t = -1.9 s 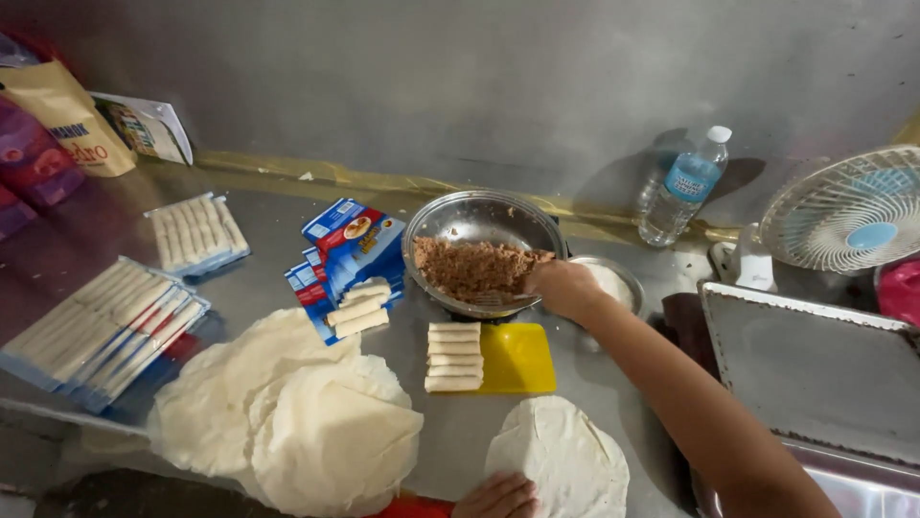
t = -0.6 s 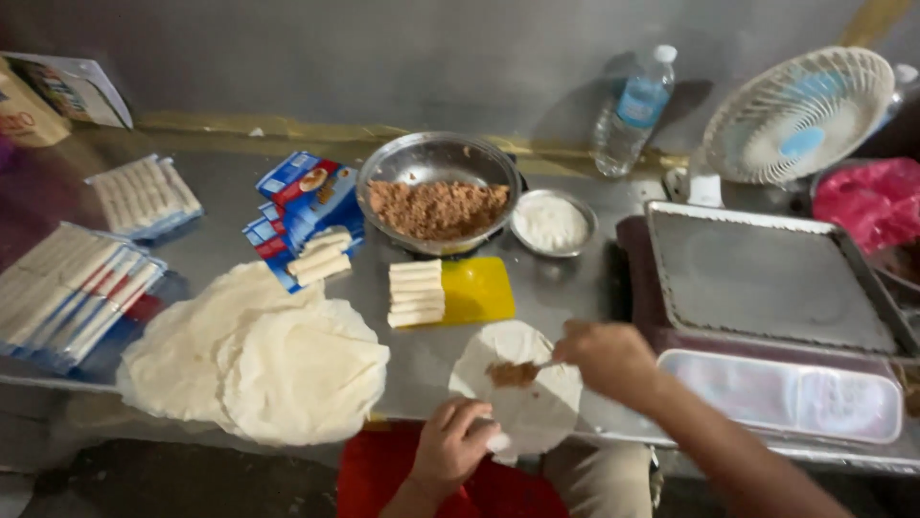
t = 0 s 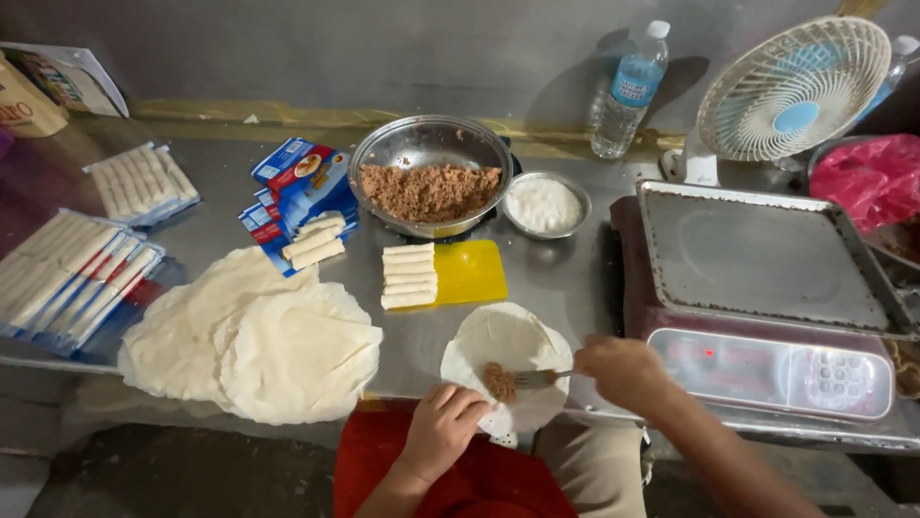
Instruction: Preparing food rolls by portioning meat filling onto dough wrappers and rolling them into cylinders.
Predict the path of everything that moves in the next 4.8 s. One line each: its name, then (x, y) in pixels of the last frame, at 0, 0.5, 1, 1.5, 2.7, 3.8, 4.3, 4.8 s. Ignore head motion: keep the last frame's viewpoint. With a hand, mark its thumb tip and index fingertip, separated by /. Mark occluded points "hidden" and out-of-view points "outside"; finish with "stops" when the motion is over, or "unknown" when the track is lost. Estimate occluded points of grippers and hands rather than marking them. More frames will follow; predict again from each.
metal fork: (549, 376) (535, 374) (528, 344) (538, 372) (537, 261) (515, 206) stops
left hand: (486, 401)/(488, 408) (474, 401)/(488, 408) (489, 402)/(495, 411) (498, 410)/(492, 427) (501, 448)/(490, 380) (484, 420)/(484, 366) (487, 372)/(505, 327) (517, 393)/(518, 386)
right hand: (605, 367)/(578, 373) (596, 363)/(555, 375) (576, 364)/(552, 357) (579, 407)/(569, 398) (569, 293)/(555, 274) (547, 377)/(553, 381) (516, 380)/(505, 362) (538, 407)/(536, 383)

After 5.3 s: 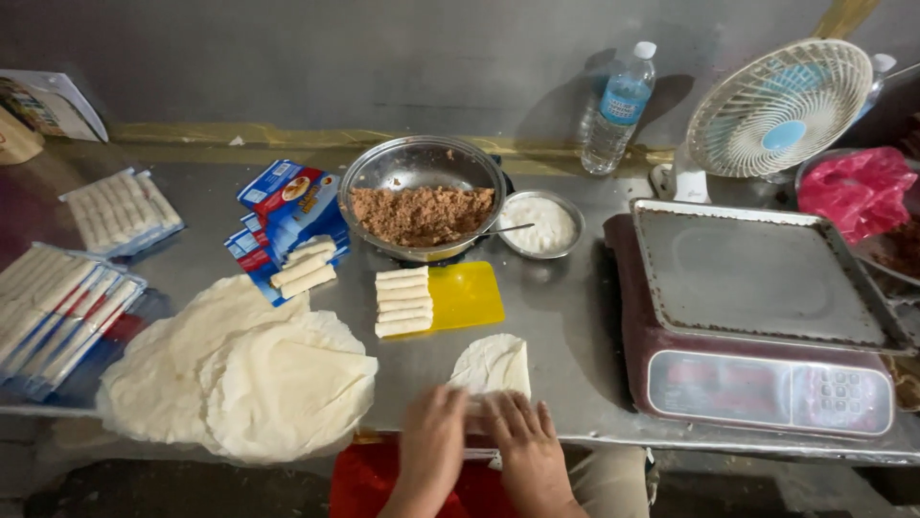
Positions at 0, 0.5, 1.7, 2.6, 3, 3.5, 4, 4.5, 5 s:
thin dough wrapper: (492, 380) (501, 378) (504, 361) (505, 351) (506, 397) (496, 366) (442, 321) (453, 320) (453, 320)
thin dough wrapper: (293, 386) (293, 386) (293, 386) (293, 386) (293, 386) (293, 386) (293, 386) (290, 382) (499, 434)
left hand: (467, 411)/(474, 389) (495, 416)/(499, 407) (491, 373)/(489, 379) (487, 353)/(495, 347) (486, 391)/(490, 394) (414, 352)/(424, 314) (414, 356)/(422, 318) (349, 371)/(354, 373) (436, 377)/(475, 382)
right hand: (509, 436)/(493, 399) (518, 428)/(506, 417) (510, 384)/(499, 375) (521, 364)/(511, 352) (523, 401)/(515, 390) (509, 377)/(490, 355) (456, 318)/(449, 320) (521, 352)/(510, 345) (523, 388)/(518, 385)

